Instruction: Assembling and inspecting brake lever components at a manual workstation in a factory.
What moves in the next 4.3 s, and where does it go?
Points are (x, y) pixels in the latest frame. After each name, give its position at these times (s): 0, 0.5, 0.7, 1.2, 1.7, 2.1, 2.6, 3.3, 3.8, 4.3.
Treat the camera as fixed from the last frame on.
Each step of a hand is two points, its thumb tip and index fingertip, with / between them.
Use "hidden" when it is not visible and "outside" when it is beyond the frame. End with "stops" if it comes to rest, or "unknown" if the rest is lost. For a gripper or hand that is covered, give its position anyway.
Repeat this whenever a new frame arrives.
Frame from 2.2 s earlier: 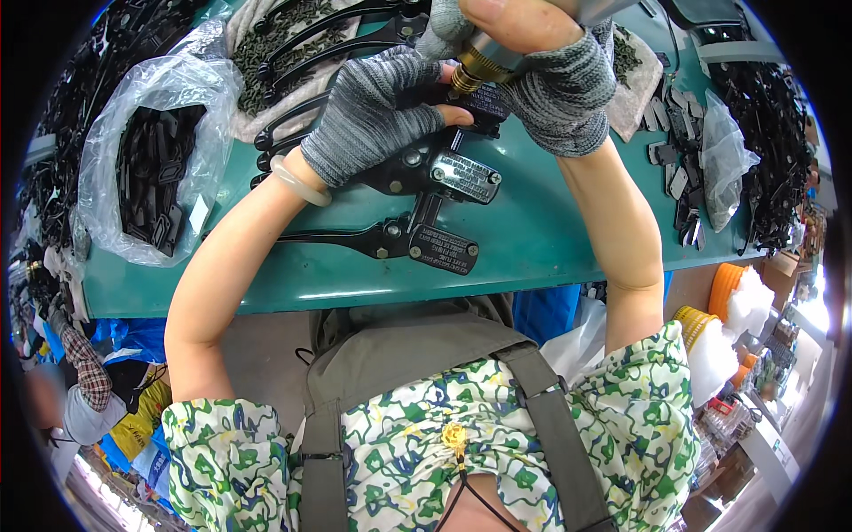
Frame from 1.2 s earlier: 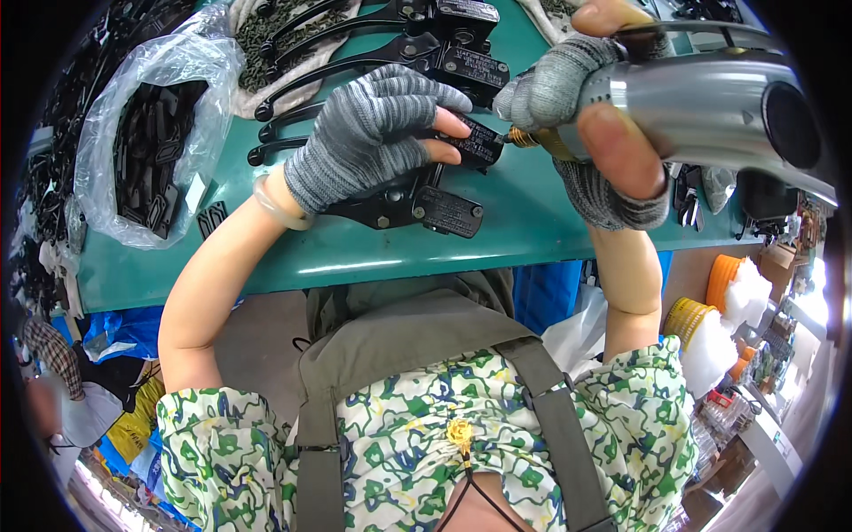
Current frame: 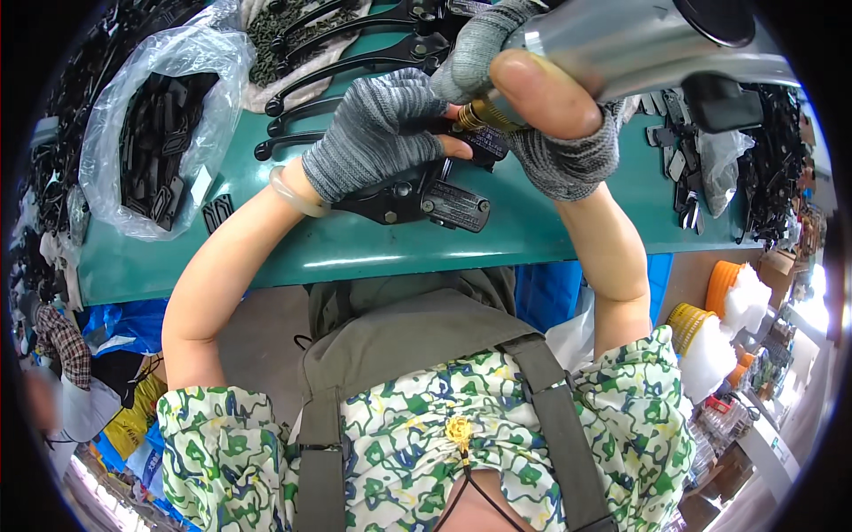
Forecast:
silver pneumatic screwdriver: (619, 51) (612, 49) (590, 35) (690, 193) (664, 196) (693, 223) (576, 242) (515, 199) (727, 181) (759, 175)
left hand: (457, 159)/(454, 115) (463, 152)/(458, 103) (463, 152)/(458, 105) (444, 202)/(455, 163) (433, 221)/(444, 190) (435, 219)/(444, 187) (441, 215)/(440, 162) (447, 212)/(442, 163) (439, 229)/(445, 171) (370, 200)/(408, 57)
right hand: (508, 85)/(469, 42) (469, 64)/outside (476, 58)/(457, 10) (604, 224)/(572, 62) (554, 201)/(534, 68) (592, 274)/(540, 109) (421, 204)/(431, 55) (410, 192)/(393, 88) (616, 217)/(590, 81) (657, 64)/(681, 37)

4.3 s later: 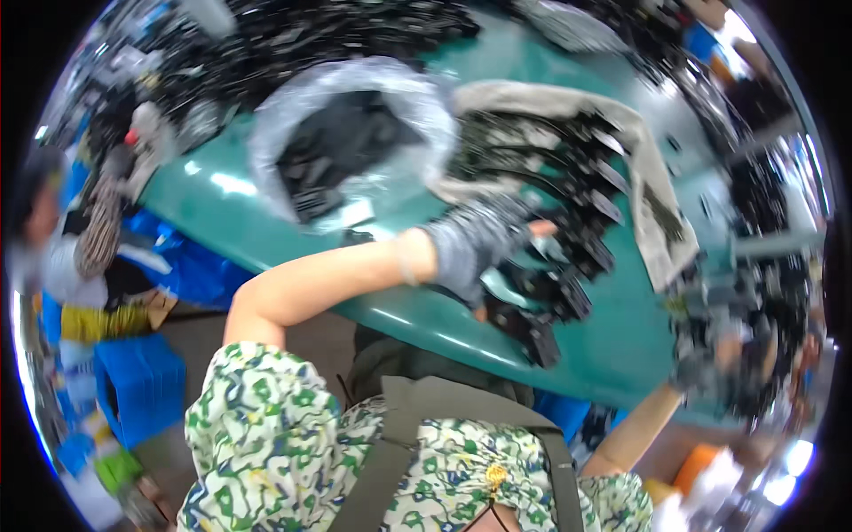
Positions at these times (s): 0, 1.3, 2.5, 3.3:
silver pneumatic screwdriver: (739, 356) (735, 237) stops
bunch of black brake lever assemblies: (566, 144) (632, 143) (828, 298) hidden
bunch of four black brake lever assemblies: (552, 273) (564, 276) (517, 254) (630, 316)
left hand: (477, 304)/(553, 222) (520, 256)/(559, 228) (448, 278)/(480, 223) (537, 332)/(546, 305)
right hand: (695, 275)/(719, 255) (645, 103)/(642, 94) unknown

